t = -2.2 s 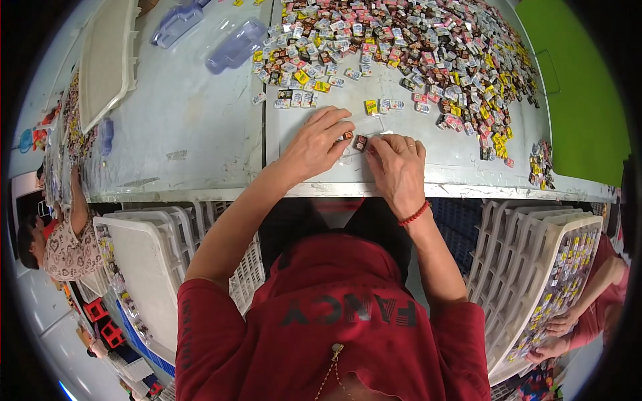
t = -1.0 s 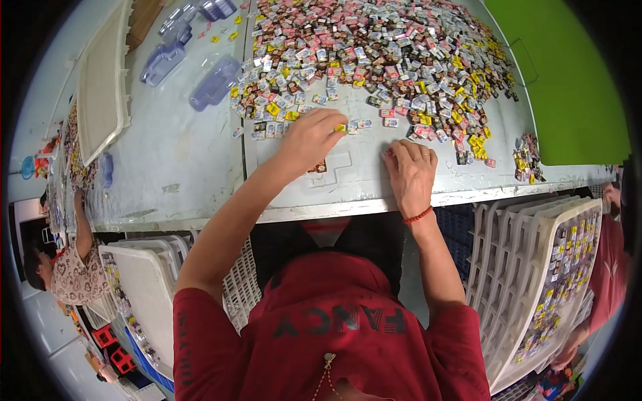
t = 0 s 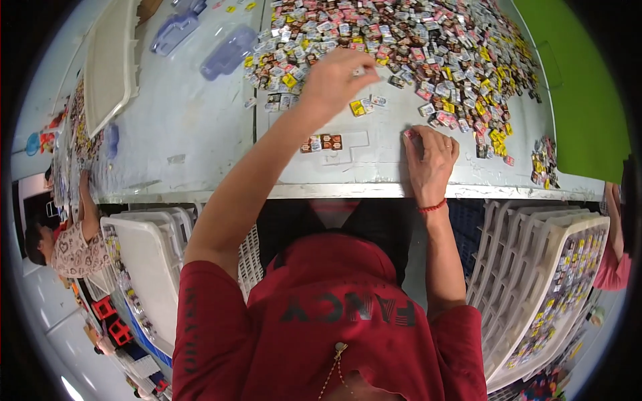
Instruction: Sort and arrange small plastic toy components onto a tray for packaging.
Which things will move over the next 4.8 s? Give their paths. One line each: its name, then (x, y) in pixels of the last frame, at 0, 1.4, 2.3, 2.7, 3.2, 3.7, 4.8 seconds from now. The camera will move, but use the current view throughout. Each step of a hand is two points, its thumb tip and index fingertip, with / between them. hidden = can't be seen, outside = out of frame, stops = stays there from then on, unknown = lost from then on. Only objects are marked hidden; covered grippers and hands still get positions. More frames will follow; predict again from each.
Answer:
pink toy carton: (410, 133) (362, 134) (359, 139) (356, 139) (349, 142) hidden (348, 140)
yellow toy carton: (357, 107) (356, 108) (379, 130) (377, 136) (357, 138) stops
left hand: (375, 90)/(370, 79) (339, 150)/(337, 127) (362, 161)/(361, 130) (362, 161)/(359, 126) (359, 163)/(357, 120) (361, 169)/(362, 121) (374, 111)/(380, 93)
right hand: (406, 137)/(413, 127) (372, 127)/(360, 107) (385, 135)/(383, 120) (383, 144)/(378, 132) (369, 149)/(361, 137) (381, 150)/(378, 133) (420, 101)/(423, 88)

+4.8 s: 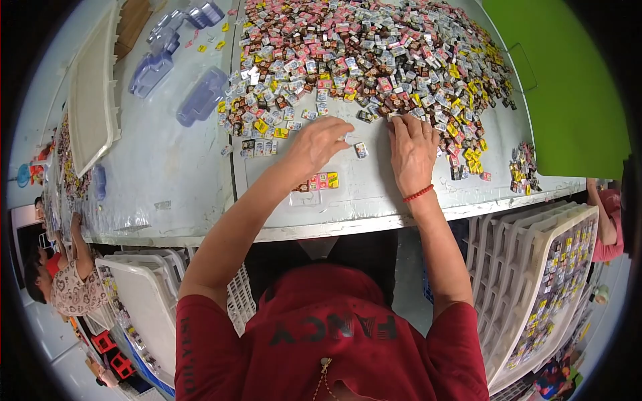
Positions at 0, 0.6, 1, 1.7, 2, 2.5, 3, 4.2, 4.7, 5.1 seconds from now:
white and black toy carton: (350, 138) (368, 114) (361, 120) (367, 112) (366, 115) (371, 116) hidden (310, 191) (299, 195) (298, 189)
pink toy carton: hidden hidden hidden hidden (392, 141) (392, 141) hidden (319, 191) (318, 193) (318, 187)
left hand: (348, 146)/(353, 127) (368, 124)/(364, 107) (361, 132)/(364, 112) (371, 122)/(370, 106) (370, 125)/(373, 104) (373, 124)/(375, 108) (384, 120)/(381, 109) (307, 203)/(307, 195) (299, 217)/(289, 189) (271, 175)/(268, 163)
right hand: (393, 130)/(395, 116) (413, 152)/(414, 140) (400, 134)/(403, 126) (393, 139)/(395, 132) (395, 146)/(399, 135) (392, 151)/(398, 137) (389, 152)/(393, 141) (326, 201)/(322, 195) (337, 200)/(333, 183) (347, 173)/(352, 155)

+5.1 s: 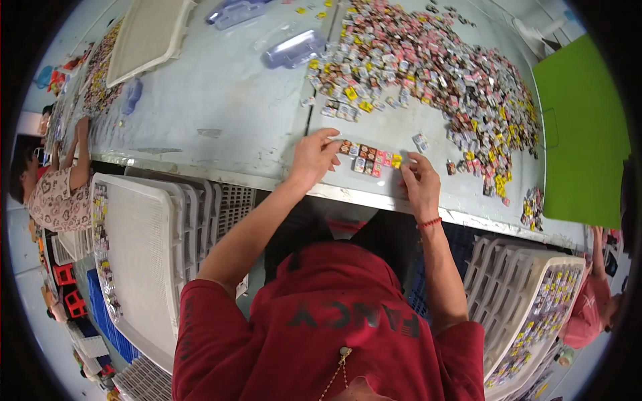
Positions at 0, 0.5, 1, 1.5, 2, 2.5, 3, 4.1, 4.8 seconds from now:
clear plastic blister tray: (369, 158) (245, 118) (232, 115) stops
clear plastic blister tray: hidden hidden hidden hidden (291, 46) (304, 49) (319, 76) (350, 162) (400, 174)
brown toy carton: (363, 151) (239, 112) (228, 111) stops
brown toy carton: (371, 153) (246, 113) (234, 111) stops
pink toy carton: (380, 156) (253, 115) (240, 111) stops
pink toy carton: (387, 158) (260, 116) (247, 112) stops
yellow toy carton: (396, 160) (267, 116) hidden hidden hidden hidden (254, 111) stops
white and black toy carton: (359, 164) (234, 125) (225, 120) stops
pink toy carton: (376, 169) (250, 127) (238, 122) stops
left hand: (340, 143)/(337, 133) (221, 111)/(216, 104) (317, 67)/(313, 60) (314, 66)/(308, 62) (298, 57)/(295, 56) (310, 44)/(301, 41) (332, 67)/(330, 62) (354, 138)/(357, 113) (395, 173)/(411, 152)
right hand: (404, 167)/(410, 154) (280, 121)/(284, 110) (286, 146)/(282, 129) (326, 152)/(322, 143) (332, 167)/(328, 157) (394, 160)/(394, 150) (351, 134)/(347, 117) (405, 135)/(410, 114) (443, 175)/(435, 164)

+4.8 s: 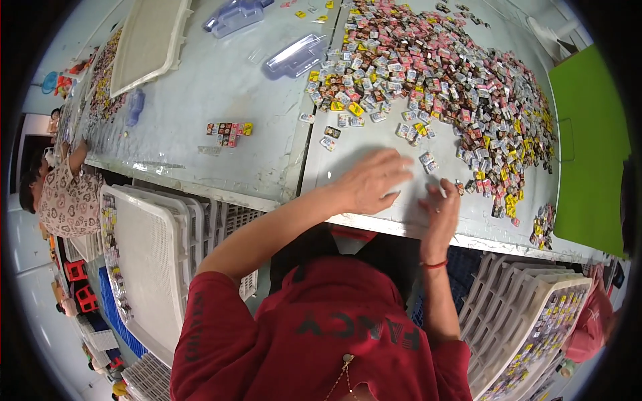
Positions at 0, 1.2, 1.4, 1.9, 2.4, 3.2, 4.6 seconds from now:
clear plastic blister tray: (401, 190) (383, 185) (383, 185) (383, 185) (391, 187) (378, 182) (381, 183)
black toy carton: (332, 132) (337, 122) hidden hidden hidden (375, 182) (378, 173)
yellow toy carton: hidden hidden (409, 134) (426, 182) (406, 187) (382, 178) (387, 176)
left hand: (396, 191)/(412, 169) (336, 132)/(337, 121) (343, 164)/(347, 155) (344, 170)/(342, 157) (378, 204)/(381, 197) (366, 186)/(369, 177) (368, 188)/(373, 175)
right hand: (446, 194)/(439, 180) (373, 116)/(375, 108) (404, 140)/(405, 133) (426, 186)/(425, 171) (408, 188)/(414, 180) (385, 180)/(390, 175) (393, 174)/(398, 171)

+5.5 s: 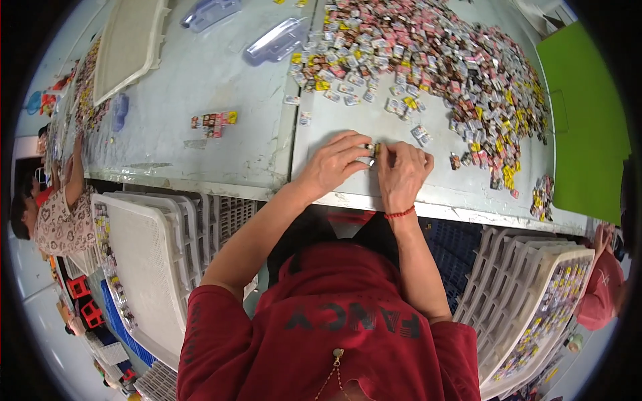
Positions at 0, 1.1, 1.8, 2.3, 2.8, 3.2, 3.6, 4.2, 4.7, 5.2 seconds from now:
clear plastic blister tray: (373, 158) (397, 157) stops
white and blue toy carton: hidden (334, 100) (346, 96) (354, 115) (396, 147) hidden hidden hidden hidden (391, 147)
white and blue toy carton: hidden hidden (358, 91) (422, 142) hidden hidden hidden hidden (396, 162) (396, 162)
left hand: (363, 168)/(367, 154) (341, 110)/(334, 91) (344, 103)/(343, 92) (360, 121)/(357, 111) (391, 152)/(394, 141) (391, 158)/(395, 148) (392, 167)/(398, 139) (318, 97)/(319, 85) (310, 88)/(308, 78) (304, 88)/(300, 77)
right hand: (384, 148)/(390, 149) (371, 112)/(371, 94) (365, 107)/(363, 91) (418, 148)/(420, 133) (393, 165)/(398, 161) (396, 167)/(401, 165) (401, 178)/(406, 164) (348, 77)/(344, 72) (349, 77)/(351, 73) (433, 189)/(438, 177)

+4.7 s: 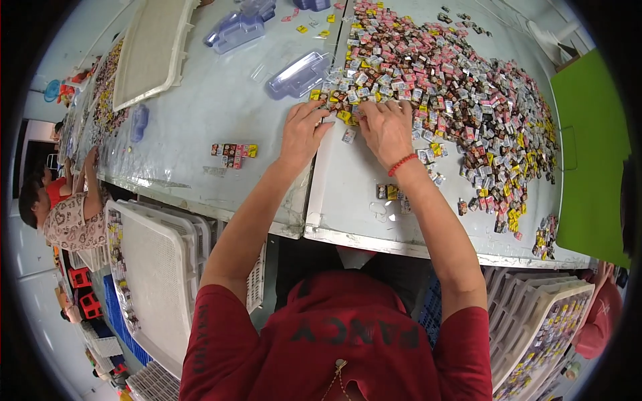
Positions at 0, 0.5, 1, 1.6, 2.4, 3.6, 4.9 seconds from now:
clear plastic blister tray: (394, 204) (394, 204) (394, 204) (394, 204) (405, 199) (403, 198) (411, 198)
dark brown toy carton: hidden (324, 116) (361, 149) (417, 189) (424, 191) (417, 193) (417, 193)
pink toy carton: hidden (438, 226) (431, 223) (424, 191) stops
left hand: (328, 125)/(327, 114) (322, 124)/(319, 113) (353, 152)/(354, 144) (412, 197)/(415, 188) (380, 189)/(384, 166) (387, 203)/(394, 179) (400, 212)/(415, 189)
right hand: (366, 117)/(369, 113) (439, 230)/(444, 219) (432, 227)/(438, 218) (422, 196)/(429, 187) (435, 203)/(435, 191) (420, 214)/(428, 196) (484, 204)/(488, 197)

